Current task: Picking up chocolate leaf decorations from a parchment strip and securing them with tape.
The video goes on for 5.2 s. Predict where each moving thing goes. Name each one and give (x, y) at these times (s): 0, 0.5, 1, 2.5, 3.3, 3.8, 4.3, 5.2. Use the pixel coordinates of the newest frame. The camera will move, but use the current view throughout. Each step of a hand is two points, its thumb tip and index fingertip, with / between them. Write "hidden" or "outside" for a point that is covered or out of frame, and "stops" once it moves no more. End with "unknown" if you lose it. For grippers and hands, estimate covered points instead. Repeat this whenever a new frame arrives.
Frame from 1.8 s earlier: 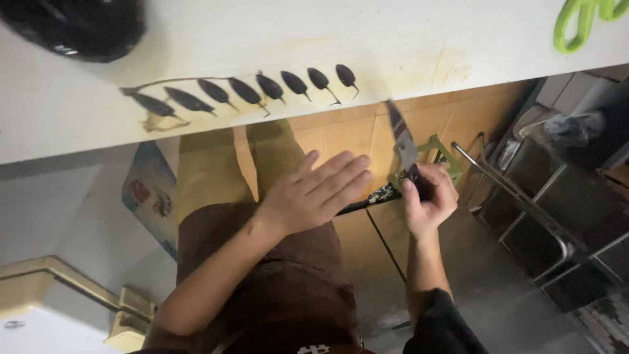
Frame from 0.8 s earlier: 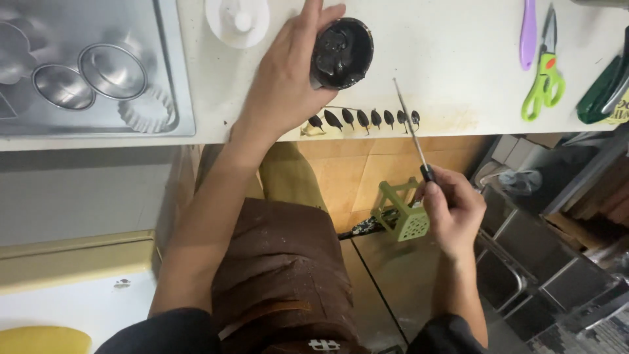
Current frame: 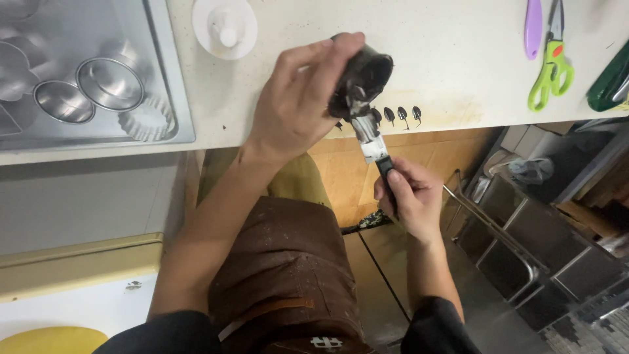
black-handled knife: (374, 149) (378, 148) (363, 148) (368, 153) (414, 168) (441, 151) (435, 143) (435, 142)
cup of melted chocolate: (361, 77) (354, 77) (347, 73) (338, 67) (326, 57) stops
left hand: (362, 70)/(346, 44) (363, 77)/(327, 32) (359, 74)/(298, 28) (332, 81)/(307, 21) (296, 94)/(267, 39) (413, 165)/(437, 155) (412, 154)/(434, 143) (412, 156)/(435, 143)
right hand: (394, 175)/(382, 159) (394, 176)/(384, 159) (381, 177)/(370, 169) (387, 180)/(376, 167) (421, 199)/(405, 183) (444, 170)/(454, 161) (442, 162)/(452, 153) (440, 160)/(451, 153)

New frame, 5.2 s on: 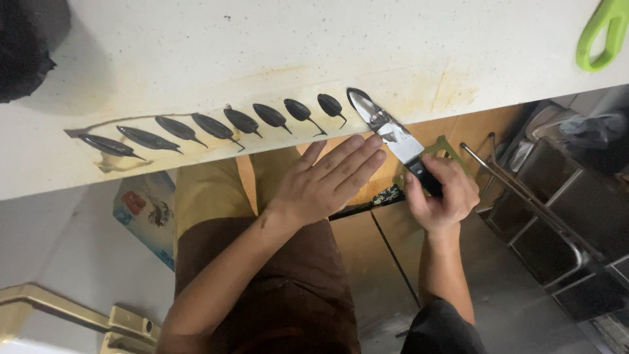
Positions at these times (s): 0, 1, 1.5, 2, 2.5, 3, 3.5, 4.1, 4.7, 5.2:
black-handled knife: (398, 141) (416, 167) (436, 168) (222, 95) (344, 176) (236, 193) (260, 176) (261, 175) (242, 184) (239, 179)
cup of melted chocolate: (26, 44) (26, 44) (26, 44) (13, 8) outside outside outside outside outside outside
left hand: (360, 167)/(387, 149) (383, 191)/(410, 174) (306, 212)/(333, 205) (160, 72)/outside (159, 37)/outside unknown
right hand: (405, 170)/(424, 157) (420, 195)/(437, 181) (421, 206)/(426, 189) (262, 145)/(267, 126) (347, 249)/(355, 219) (283, 253)/(279, 218) (299, 223)/(283, 199) (299, 226)/(285, 198) (287, 232)/(270, 216) (281, 229)/(266, 204)

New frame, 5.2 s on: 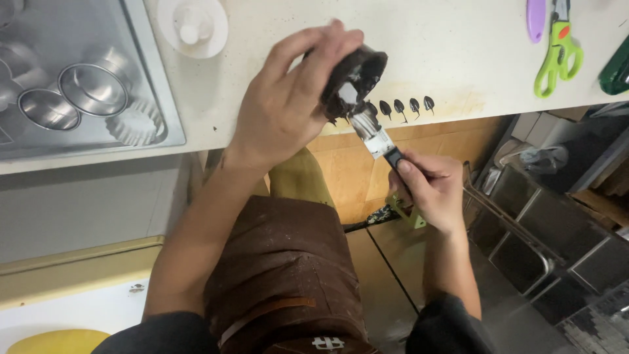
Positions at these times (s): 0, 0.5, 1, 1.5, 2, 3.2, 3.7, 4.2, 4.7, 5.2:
black-handled knife: (375, 139) (380, 142) (378, 153) (386, 159) (362, 135) (376, 144) (379, 139) (371, 130) (380, 140) (387, 147)
cup of melted chocolate: (352, 81) (347, 78) (341, 72) (339, 64) (331, 51) (350, 70) (358, 74) (358, 81) (343, 62) (340, 51)
left hand: (364, 74)/(337, 36) (346, 92)/(310, 17) (345, 77)/(308, 15) (347, 76)/(305, 8) (326, 71)/(312, 6) (356, 80)/(306, 16) (356, 75)/(330, 23) (357, 75)/(338, 34) (353, 78)/(298, 3) (346, 71)/outside
right hand: (401, 166)/(391, 153) (401, 170)/(393, 155) (402, 181)/(394, 165) (409, 187)/(398, 173) (381, 162)/(374, 150) (396, 173)/(390, 156) (401, 168)/(394, 153) (393, 155)/(381, 145) (399, 165)/(389, 157) (409, 175)/(401, 160)

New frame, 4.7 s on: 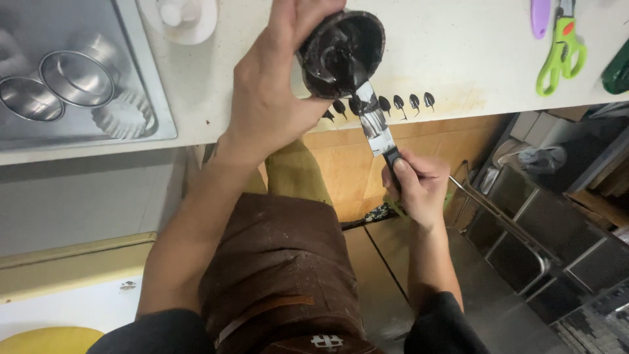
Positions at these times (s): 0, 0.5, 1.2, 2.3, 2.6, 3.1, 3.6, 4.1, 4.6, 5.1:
black-handled knife: (378, 137) (385, 144) (363, 120) (447, 151) (461, 150) (449, 137) (449, 135) (449, 137) (452, 150) (453, 158)
cup of melted chocolate: (341, 54) (339, 43) (329, 37) (312, 45) stops
left hand: (352, 71)/outside (344, 65)/outside (333, 63)/outside (345, 153)/(346, 139) (431, 161)/(456, 151) (431, 150)/(449, 133) (431, 147)/(450, 132) (431, 150)/(449, 134) (435, 155)/(458, 143) (436, 164)/(458, 150)
right hand: (398, 163)/(387, 154) (407, 173)/(400, 158) (382, 149)/(373, 142) (458, 184)/(442, 171) (460, 168)/(473, 158) (454, 154)/(466, 148) (455, 152)/(466, 146) (453, 153)/(465, 148) (455, 167)/(468, 163) (456, 174)/(468, 171)

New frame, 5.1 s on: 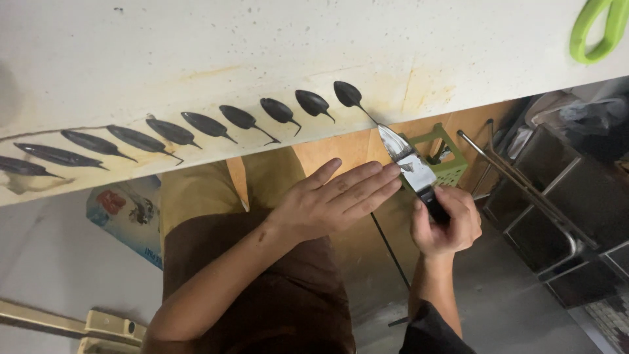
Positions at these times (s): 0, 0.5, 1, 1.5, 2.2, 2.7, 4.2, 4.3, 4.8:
black-handled knife: (415, 172) (432, 178) (187, 110) (308, 197) (193, 199) (200, 212) (249, 214) (241, 191) (228, 176)
left hand: (370, 196)/(402, 179) (309, 239)/(343, 228) (47, 96)/outside unknown
right hand: (416, 199)/(436, 192) (420, 214)/(433, 199) (229, 170)/(232, 152) (323, 269)/(322, 245) (251, 266)/(230, 224) (235, 267)/(226, 225) (285, 263)/(270, 232) (275, 240)/(260, 224) (267, 224)/(255, 198)

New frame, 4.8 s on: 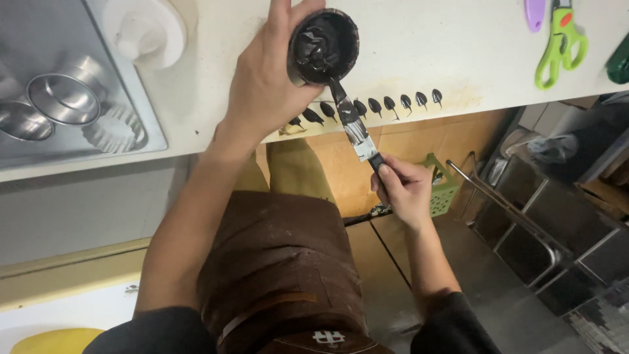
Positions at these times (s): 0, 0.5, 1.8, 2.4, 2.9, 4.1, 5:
black-handled knife: (361, 141) (370, 155) (455, 133) (455, 132) (454, 132) (456, 148) (465, 68)
cup of melted chocolate: (323, 46) (316, 43) hidden hidden hidden hidden (335, 4)
left hand: (334, 69)/outside (302, 77)/(291, 3) (436, 146)/(457, 131) (437, 147)/(456, 130) (437, 146)/(457, 130) (443, 171)/(475, 162) (347, 29)/outside
right hand: (384, 169)/(376, 154) (394, 181)/(386, 166) (460, 150)/(472, 144) (458, 150)/(472, 143) (458, 148)/(471, 143) (462, 176)/(451, 166) (474, 102)/(482, 85)

